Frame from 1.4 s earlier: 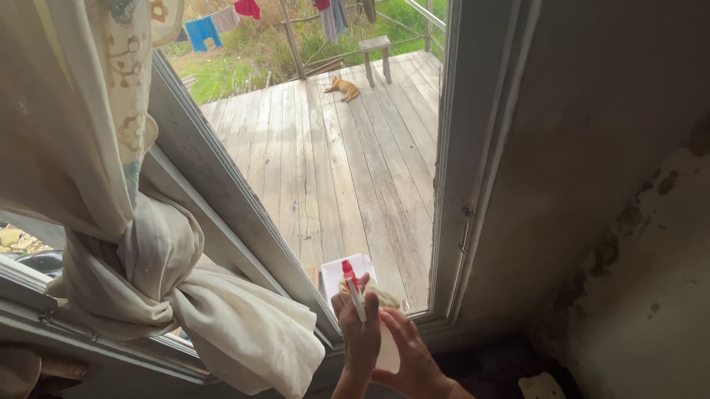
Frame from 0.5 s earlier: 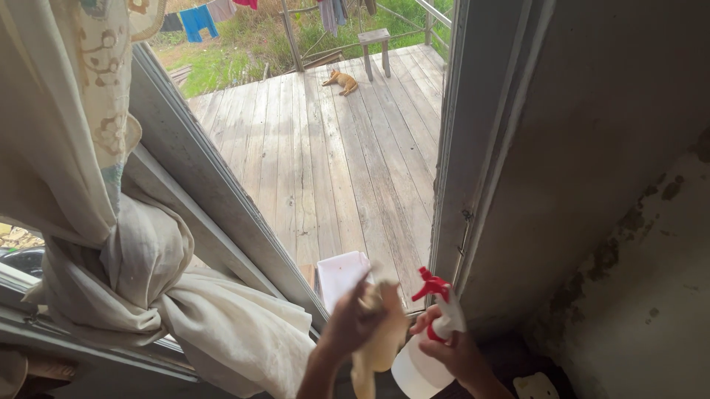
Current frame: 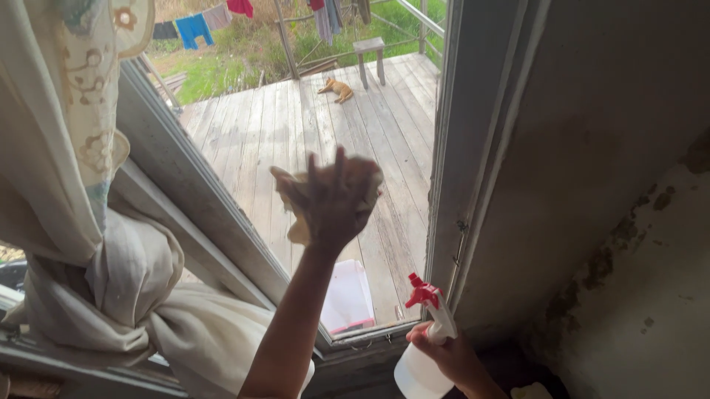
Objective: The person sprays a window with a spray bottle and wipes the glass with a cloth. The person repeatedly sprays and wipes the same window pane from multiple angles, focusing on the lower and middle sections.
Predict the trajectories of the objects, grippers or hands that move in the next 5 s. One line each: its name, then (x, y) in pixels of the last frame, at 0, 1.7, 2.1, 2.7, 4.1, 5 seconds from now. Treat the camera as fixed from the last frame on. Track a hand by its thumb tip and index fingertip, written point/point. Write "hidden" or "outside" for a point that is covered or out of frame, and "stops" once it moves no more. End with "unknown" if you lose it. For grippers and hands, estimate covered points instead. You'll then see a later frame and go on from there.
white spray bottle with red nozzle: (427, 344) (424, 325) (432, 334) (430, 343) (427, 324) (430, 332)
pale yellow cleaning cloth: (324, 191) (285, 94) (361, 231) (305, 73) (340, 102) (356, 197)
left hand: (378, 190)/(369, 161) (341, 98)/(337, 54) (387, 224)/(394, 213) (368, 74)/(387, 30) (380, 90)/(408, 62) (392, 173)/(388, 178)
right hand: (414, 333)/(411, 338) (415, 297)/(411, 283) (421, 306)/(422, 287) (419, 319)/(420, 296) (418, 309)/(419, 287) (419, 312)/(418, 292)

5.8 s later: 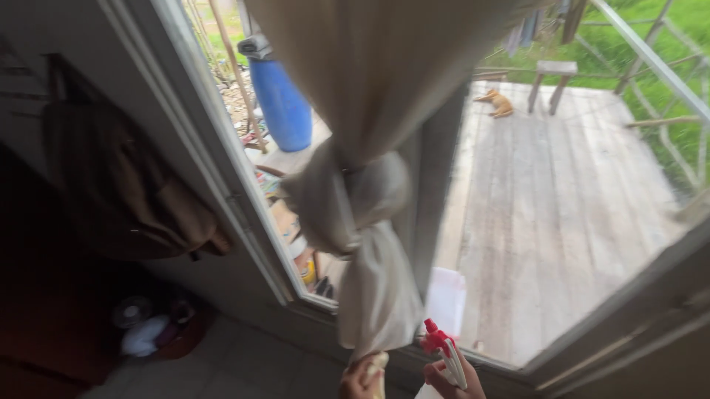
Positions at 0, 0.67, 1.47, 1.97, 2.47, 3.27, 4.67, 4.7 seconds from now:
white spray bottle with red nozzle: (440, 366) (269, 322) (269, 262) (255, 275) (249, 271) (259, 264) (278, 230) (277, 232)
pale yellow cleaning cloth: (371, 370) (234, 301) (251, 125) (260, 213) (242, 56) (224, 88) (282, 191) (280, 189)
left hand: (379, 370)/(380, 357) (220, 271)/(222, 270) (277, 154)/(262, 131) (270, 218)/(270, 213) (265, 68)/(239, 49) (229, 30)/(201, 16) (295, 201)/(295, 197) (294, 197)/(293, 192)
right hand: (426, 365)/(427, 334) (259, 315)/(264, 296) (265, 247)/(276, 233) (257, 257)/(275, 247) (249, 254)/(267, 245) (259, 248)/(279, 238) (282, 206)/(297, 201) (280, 208)/(296, 203)

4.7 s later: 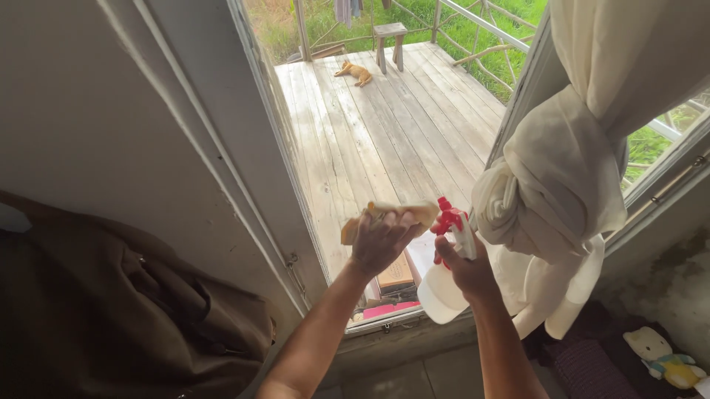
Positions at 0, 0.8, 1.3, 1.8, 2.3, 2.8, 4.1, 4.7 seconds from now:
white spray bottle with red nozzle: (448, 265) (418, 302) (406, 298) (431, 302) (440, 274) (457, 254) (420, 296) (435, 311)
pale yellow cleaning cloth: (386, 218) (370, 249) (370, 186) (368, 179) (412, 214) (419, 151) (425, 81) (380, 276)
left hand: (412, 219)/(411, 214) (399, 252)/(396, 248) (386, 191)/(387, 176) (394, 178)/(380, 170) (427, 213)/(429, 204) (439, 153)/(444, 144) (443, 92)/(442, 72) (398, 288)/(402, 286)
right hand: (439, 236)/(440, 223) (411, 270)/(416, 257) (396, 268)/(400, 251) (416, 275)/(420, 262) (432, 248)/(437, 233) (449, 224)/(457, 210) (416, 268)/(423, 251) (425, 288)/(433, 274)

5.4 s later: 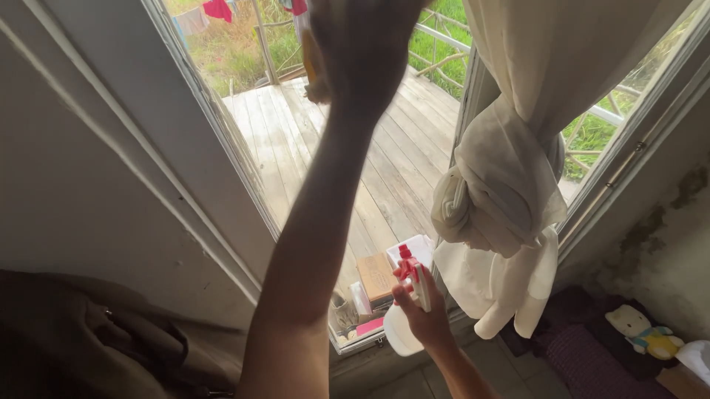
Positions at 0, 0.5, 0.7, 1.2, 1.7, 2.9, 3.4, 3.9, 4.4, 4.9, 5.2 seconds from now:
white spray bottle with red nozzle: (407, 304) (405, 262) (406, 274) (413, 244) (417, 179) (441, 209) (424, 198) (441, 208) (431, 215) (403, 313) (429, 326)
pale yellow cleaning cloth: (327, 50) (343, 232) (313, 136) (356, 198) outside (372, 104) outside outside outside (340, 275) (326, 131)
left hand: (404, 34)/(386, 26) (378, 231)/(357, 224) (338, 144)/(324, 133) (388, 193)/(389, 187) outside (414, 92)/(403, 89) outside outside outside (371, 272)/(359, 268) (349, 126)/(361, 110)
right hand: (397, 287)/(400, 267) (390, 240)/(392, 223) (399, 246)/(400, 226) (401, 215)/(400, 187) (420, 116)/(410, 96) (439, 154)/(427, 118) (421, 158)/(408, 140) (444, 176)/(430, 147) (425, 200)/(409, 185) (387, 293)/(379, 270) (415, 306)/(408, 284)

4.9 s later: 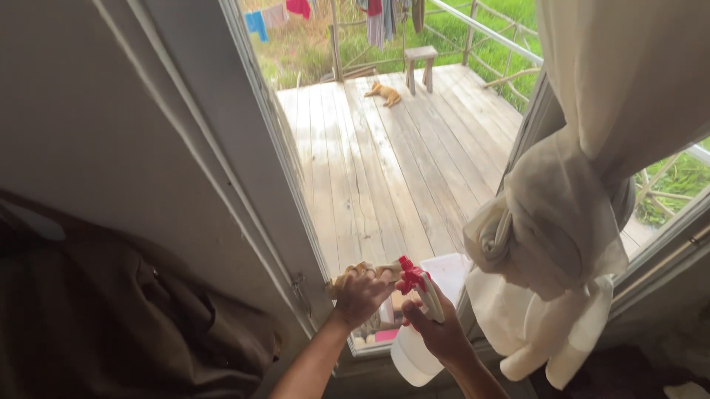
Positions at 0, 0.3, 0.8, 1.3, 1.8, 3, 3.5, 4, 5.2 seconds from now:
white spray bottle with red nozzle: (418, 326) (443, 345) (443, 335) (451, 357) (443, 362) (440, 328) (439, 346) (386, 371) (332, 371)
pale yellow cleaning cloth: (364, 276) (370, 134) (408, 271) (416, 296) (378, 339) (410, 178) (400, 321) (372, 329) (424, 188)
left hand: (395, 279)/(384, 273) (393, 132)/(407, 118) (440, 273)/(430, 265) (435, 303)/(436, 296) (383, 357)/(399, 343) (433, 176)/(419, 169) (397, 307)/(405, 288) (402, 398)/(387, 324) (336, 372)/(339, 371)
right hand: (406, 303)/(402, 279) (432, 322)/(429, 299) (433, 319)/(438, 299) (442, 344)/(446, 327) (434, 353)/(439, 336) (432, 315)/(430, 303) (425, 327)/(442, 300) (364, 359)/(392, 309) (464, 179)/(439, 172)

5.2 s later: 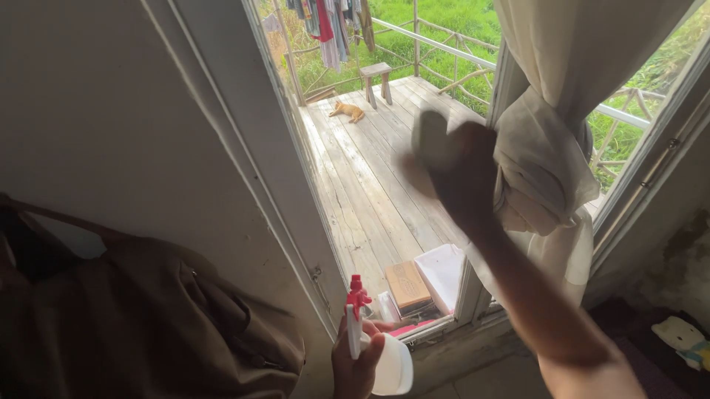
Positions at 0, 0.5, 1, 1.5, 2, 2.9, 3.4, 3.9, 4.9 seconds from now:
white spray bottle with red nozzle: (374, 338) (362, 339) (381, 247) (377, 259) (363, 246) (362, 224) (339, 241) (327, 227) (330, 230)
pale yellow cleaning cloth: (430, 150) (357, 36) (357, 36) (407, 218) (410, 171) (419, 46) (380, 236) (380, 203) (382, 122)
left hand: (379, 335)/(378, 339) (370, 334)/(368, 338) (397, 238)/(389, 243) (393, 235)/(381, 244) (380, 221)/(370, 221) (364, 202)/(367, 200) (342, 211)/(348, 211) (330, 196)/(340, 186) (334, 202)/(339, 194)
right hand: (464, 135)/(442, 133) (380, 52)/(359, 18) (375, 47)/(370, 33) (410, 216)/(405, 216) unknown

